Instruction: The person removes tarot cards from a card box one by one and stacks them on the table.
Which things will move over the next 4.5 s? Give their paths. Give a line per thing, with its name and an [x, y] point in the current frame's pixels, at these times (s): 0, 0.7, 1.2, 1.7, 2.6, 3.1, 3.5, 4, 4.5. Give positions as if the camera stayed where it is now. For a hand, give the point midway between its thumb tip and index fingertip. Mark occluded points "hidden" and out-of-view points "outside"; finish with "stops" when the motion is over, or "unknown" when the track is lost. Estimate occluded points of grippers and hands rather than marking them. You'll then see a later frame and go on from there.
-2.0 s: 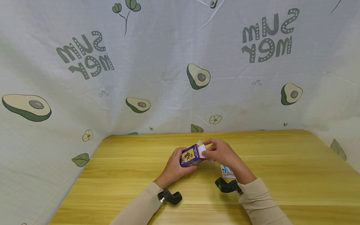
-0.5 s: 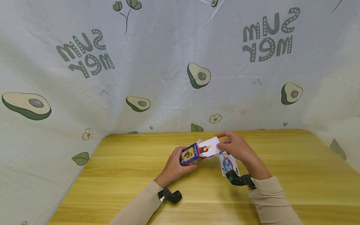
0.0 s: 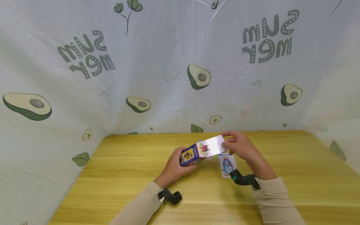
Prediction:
white tarot card with red-robed figure: [211, 146] [220, 145] [226, 148] [229, 152] [232, 159] [231, 160] stops
right hand: [229, 140] [239, 137] [240, 138] [241, 141] [239, 148] [237, 150] stops

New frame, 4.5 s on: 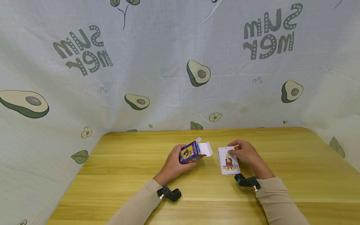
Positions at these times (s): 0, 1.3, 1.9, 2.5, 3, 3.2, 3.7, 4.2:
white tarot card with red-robed figure: [229, 161] [227, 162] [227, 162] [227, 163] [228, 169] stops
right hand: [236, 150] [235, 153] [236, 153] [236, 153] [235, 149] [234, 146] [227, 140] [220, 139]

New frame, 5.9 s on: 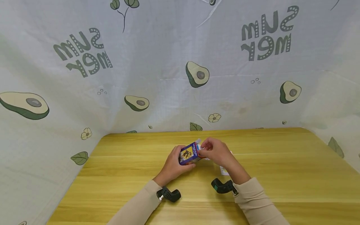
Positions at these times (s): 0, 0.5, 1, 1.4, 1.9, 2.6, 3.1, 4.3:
blue tarot card with cups and silhouette: [198, 148] [198, 147] [198, 148] [200, 147] [200, 148] [203, 148] [204, 148] [206, 147]
right hand: [208, 151] [207, 152] [208, 152] [208, 151] [210, 148] [214, 146] [217, 146] [223, 142]

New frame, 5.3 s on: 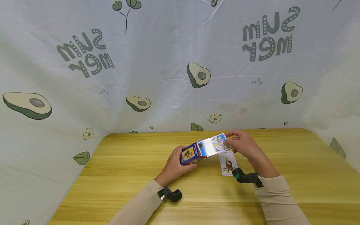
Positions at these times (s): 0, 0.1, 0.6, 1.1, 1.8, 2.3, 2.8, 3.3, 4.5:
blue tarot card with cups and silhouette: [213, 145] [215, 144] [220, 142] [227, 143] [230, 143] [232, 144] [233, 148] [230, 153] [230, 159]
right hand: [231, 140] [233, 139] [238, 136] [243, 134] [245, 134] [245, 134] [244, 136] [240, 142] [238, 150]

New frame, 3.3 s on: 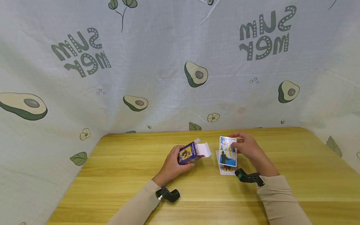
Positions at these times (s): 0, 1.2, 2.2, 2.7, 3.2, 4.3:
blue tarot card with cups and silhouette: [228, 152] [228, 158] [228, 160] stops
right hand: [237, 141] [235, 149] [237, 151] [236, 152] stops

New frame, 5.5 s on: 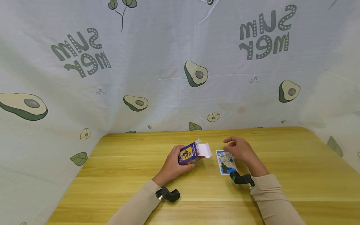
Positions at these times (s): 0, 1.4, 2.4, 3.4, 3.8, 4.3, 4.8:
right hand: [231, 146] [215, 141] [207, 150] [209, 151] [211, 151] [213, 148] [216, 146]

